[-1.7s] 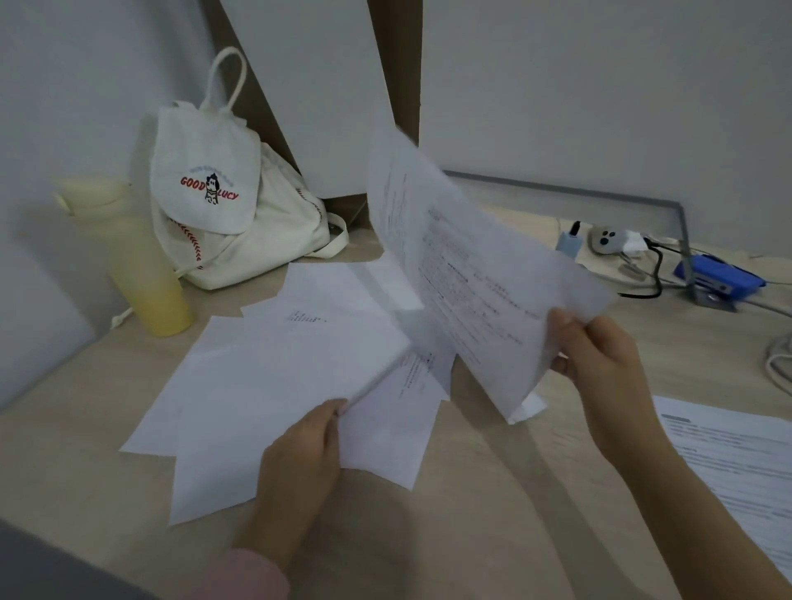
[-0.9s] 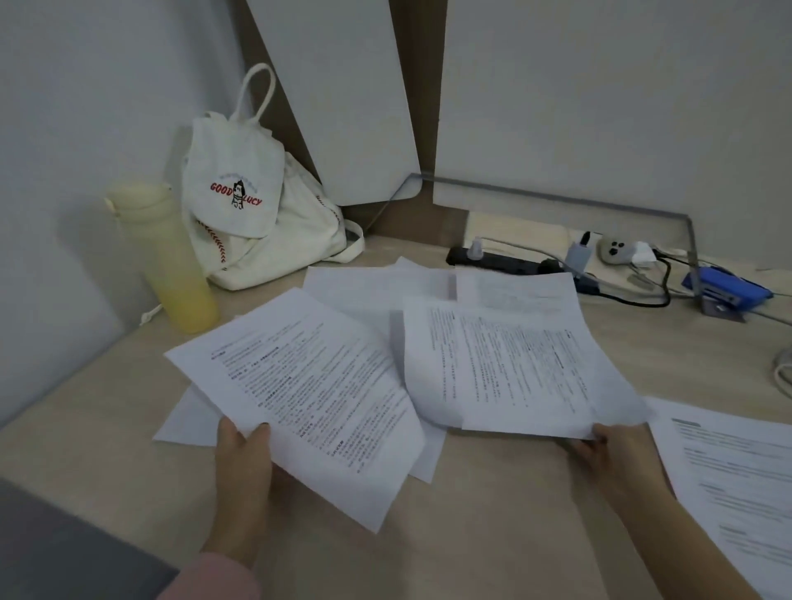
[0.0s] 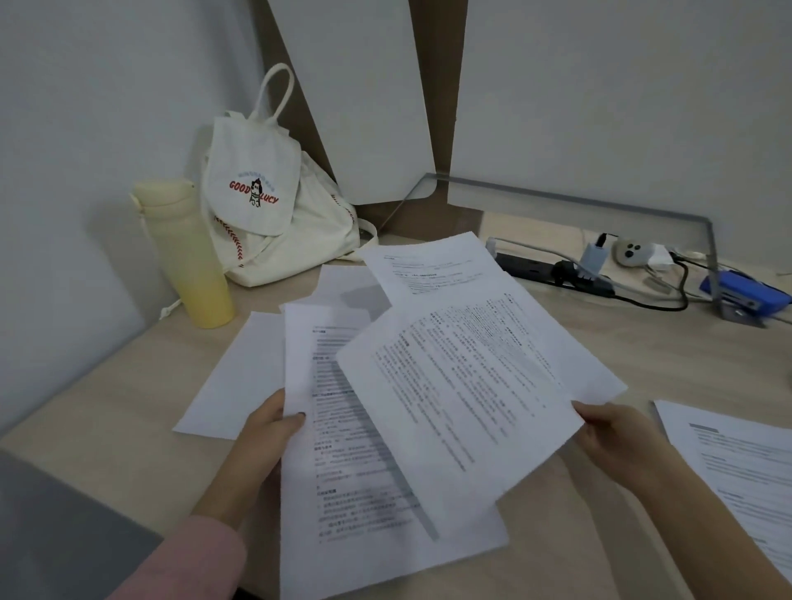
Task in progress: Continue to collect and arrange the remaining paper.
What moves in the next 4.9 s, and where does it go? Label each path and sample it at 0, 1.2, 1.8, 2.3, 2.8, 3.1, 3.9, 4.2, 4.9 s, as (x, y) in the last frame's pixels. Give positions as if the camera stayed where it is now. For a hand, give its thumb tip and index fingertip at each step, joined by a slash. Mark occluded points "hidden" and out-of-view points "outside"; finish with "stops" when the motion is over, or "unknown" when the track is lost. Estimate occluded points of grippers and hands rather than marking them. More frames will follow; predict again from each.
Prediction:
stack of printed white paper: (359, 458) (417, 460) (404, 424) (407, 429) (382, 432) (381, 458) (296, 447) (307, 443) (349, 439)
printed white sheet: hidden hidden hidden hidden hidden hidden (450, 426) (459, 424) (436, 288)
left hand: (304, 420)/(318, 395) (326, 397)/(337, 403) (324, 384)/(337, 402) (317, 391)/(327, 391) (282, 397)/(298, 398) (304, 428)/(307, 409) (217, 431)/(224, 409) (228, 431)/(236, 411) (280, 427)/(285, 406)
right hand: (556, 398)/(542, 386) (540, 399)/(532, 376) (432, 300)/(421, 296) (431, 331)/(439, 330) (453, 383)/(449, 387) (456, 399)/(443, 384) (392, 384)/(417, 352) (405, 384)/(440, 361) (487, 324)/(494, 309)

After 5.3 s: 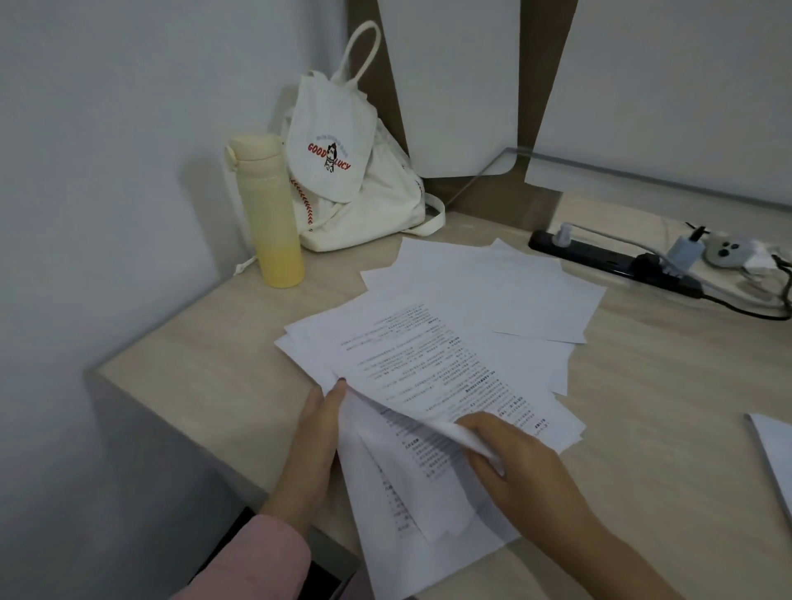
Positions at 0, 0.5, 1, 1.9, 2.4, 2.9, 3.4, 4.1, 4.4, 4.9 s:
stack of printed white paper: (408, 452) (428, 457) (436, 460) (440, 414) (414, 434) (418, 438) (421, 403) (437, 447) (444, 447) (434, 432)
printed white sheet: (433, 371) (428, 371) (436, 365) (439, 409) hidden hidden hidden hidden hidden hidden
printed white sheet: hidden hidden hidden hidden (519, 351) (535, 357) (648, 201) (464, 360) (472, 360) (436, 381)
left hand: (350, 373)/(358, 364) (355, 391)/(356, 370) (362, 395)/(367, 376) (349, 374)/(361, 365) (336, 395)/(338, 371) (338, 401)/(338, 375) (356, 394)/(349, 369) (380, 403)/(375, 377) (374, 388)/(371, 368) (349, 372)/(375, 355)
right hand: (463, 447)/(451, 439) (504, 411)/(502, 398) (459, 397)/(464, 363) (479, 338)/(461, 333) (506, 356)/(500, 353) (527, 325)/(518, 335) (709, 258)/(699, 248) (518, 393)/(507, 379) (601, 394)/(593, 397) (533, 475)/(525, 496)

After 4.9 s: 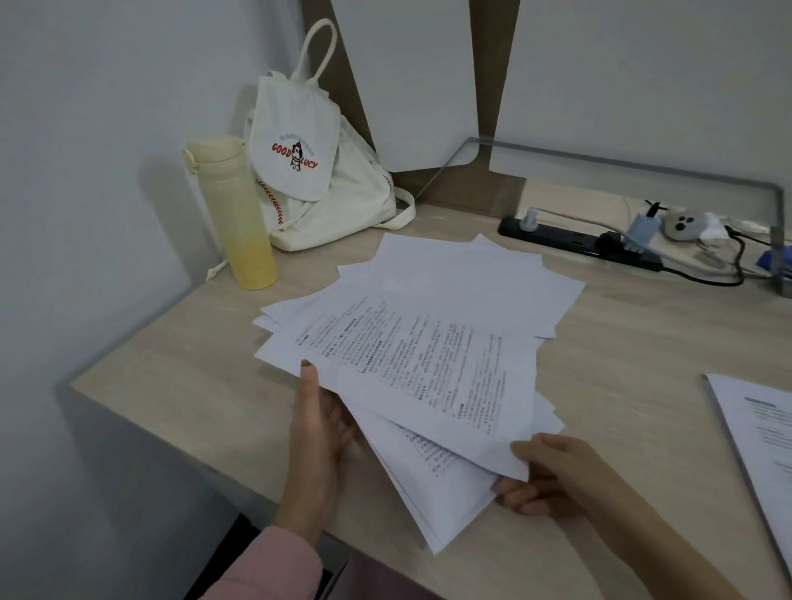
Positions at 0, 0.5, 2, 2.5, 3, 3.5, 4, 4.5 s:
stack of printed white paper: (408, 414) (395, 381) (537, 289) (527, 294) (568, 287) (560, 294) (588, 286) (570, 280)
printed white sheet: (408, 365) (395, 381) hidden hidden hidden hidden hidden hidden
left hand: (320, 362)/(347, 345) (357, 391)/(351, 357) (448, 274)/(455, 220) (451, 318)/(436, 266) (480, 268)/(469, 195) (459, 302)/(452, 248) (495, 264)/(419, 144) (447, 338)/(454, 325)
right hand: (506, 447)/(500, 468) (548, 377)/(537, 388) (617, 294)/(615, 266) (599, 342)/(593, 316) (683, 267)/(708, 217) (668, 319)/(666, 278) (689, 286)/(704, 237) (652, 353)/(647, 304)

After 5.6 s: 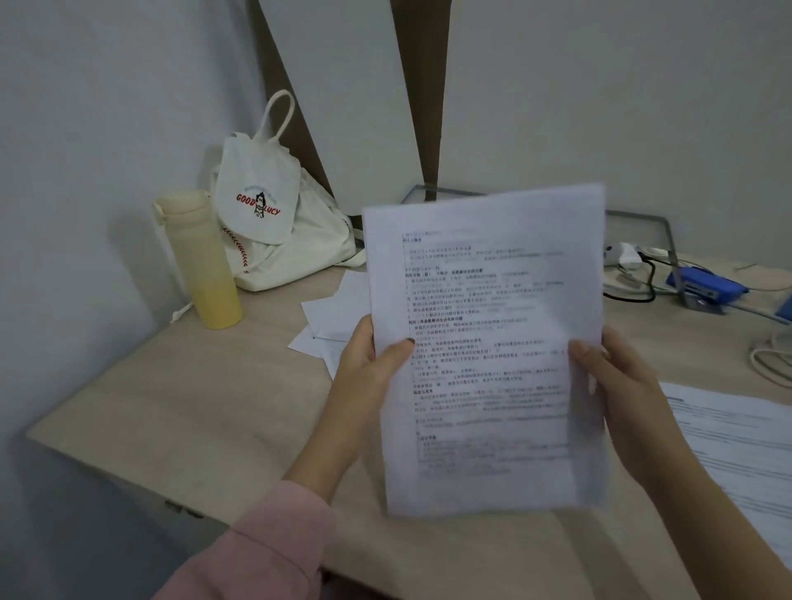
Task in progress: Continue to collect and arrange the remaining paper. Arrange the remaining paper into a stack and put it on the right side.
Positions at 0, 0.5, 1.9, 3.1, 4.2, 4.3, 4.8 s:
stack of printed white paper: (489, 353) (536, 356) (687, 477) (612, 416) stops
second stack of printed white paper: (337, 319) (337, 319) (337, 319) (409, 320) (389, 353) (394, 376) (383, 376)
left hand: (411, 334)/(413, 311) (460, 361)/(458, 337) (620, 443)/(598, 408) (381, 378)/(401, 358) (341, 405)/(350, 394) (346, 419)/(355, 405) (353, 412)/(360, 401)
right hand: (571, 343)/(552, 330) (614, 375)/(603, 365) (762, 528)/(765, 502) (475, 360)/(467, 361) (468, 393)/(446, 364) (443, 446)/(424, 425) (388, 438)/(376, 426)

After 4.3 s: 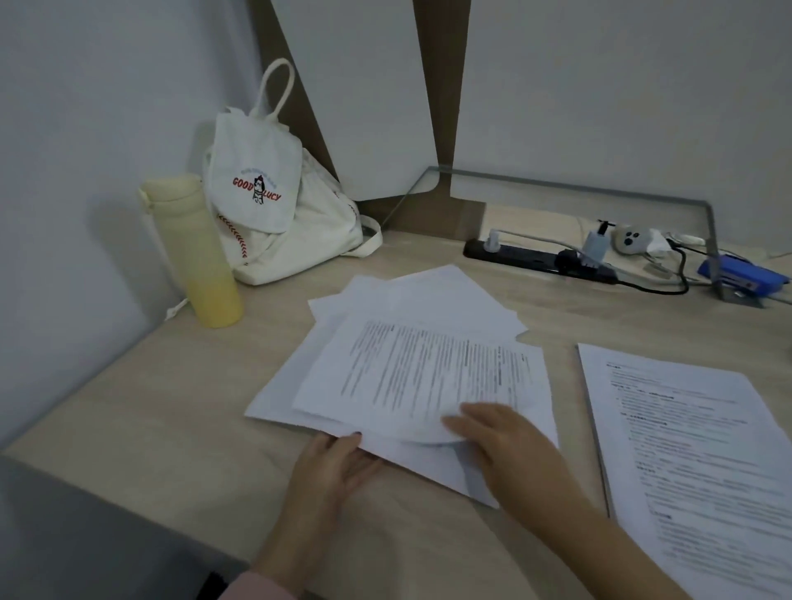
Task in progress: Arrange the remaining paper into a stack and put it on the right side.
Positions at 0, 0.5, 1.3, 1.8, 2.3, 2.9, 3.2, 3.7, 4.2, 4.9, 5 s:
second stack of printed white paper: (415, 384) (406, 385) (430, 382) (431, 448) (397, 431) (334, 418) (330, 419) (391, 445) (398, 441) (394, 442) (408, 445)
few printed white sheets: (427, 301) (427, 301) (427, 301) (427, 301) (427, 301) (428, 318) (455, 301) (389, 361) (413, 359) (437, 320) (433, 328)
left hand: (362, 433)/(372, 417) (370, 426)/(376, 412) (438, 462)/(463, 477) (357, 393)/(354, 390) (309, 399)/(319, 391) (239, 401)/(242, 393) (241, 402)/(228, 369) (321, 386)/(345, 392) (351, 416)/(346, 402) (346, 420)/(357, 404) (345, 406)/(360, 404)
right hand: (472, 463)/(449, 439) (413, 461)/(397, 443) (506, 410)/(495, 384) (493, 376)/(473, 359) (442, 362)/(446, 359) (454, 370)/(444, 353) (493, 330)/(495, 337) (390, 398)/(388, 412) (438, 419)/(437, 414) (527, 308)/(495, 302) (521, 340)/(495, 335)

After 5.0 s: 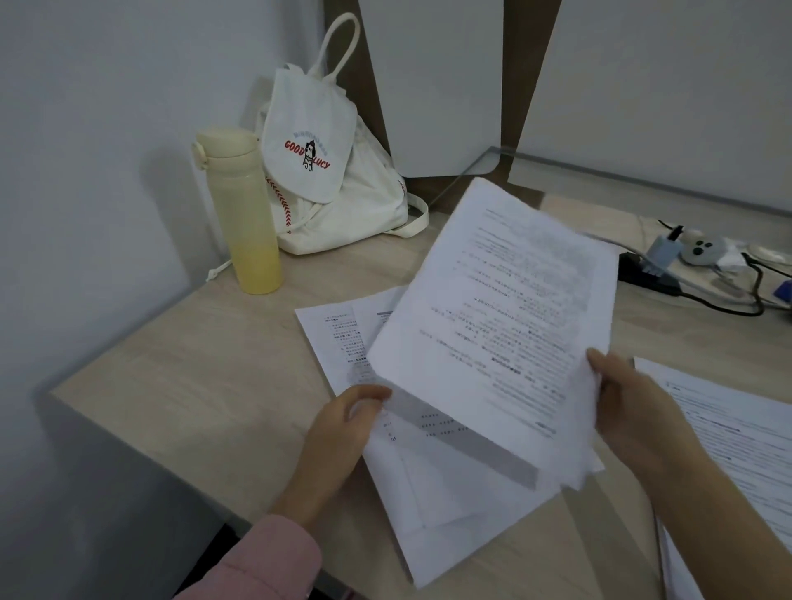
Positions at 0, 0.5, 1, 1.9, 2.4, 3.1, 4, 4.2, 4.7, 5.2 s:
second stack of printed white paper: (427, 433) (435, 445) (443, 419) (450, 401) (431, 440) (493, 390) (557, 300) (562, 304) (543, 287) (547, 311)
few printed white sheets: (507, 328) (443, 364) (529, 339) (505, 425) hidden hidden hidden hidden hidden hidden
left hand: (385, 393)/(400, 393) (388, 402)/(396, 385) (382, 379)/(397, 398) (406, 412)/(391, 384) (377, 417)/(361, 376) (401, 401)/(408, 358) (431, 342)/(450, 301) (437, 344)/(458, 305) (441, 309)/(445, 271) (453, 289)/(452, 242)
right hand: (584, 349)/(553, 339) (494, 397)/(475, 385) (595, 382)/(590, 371) (521, 464)/(527, 537) (514, 421)/(498, 402) (644, 306)/(635, 290) outside outside (741, 219)/(705, 177) (707, 237)/(691, 203)

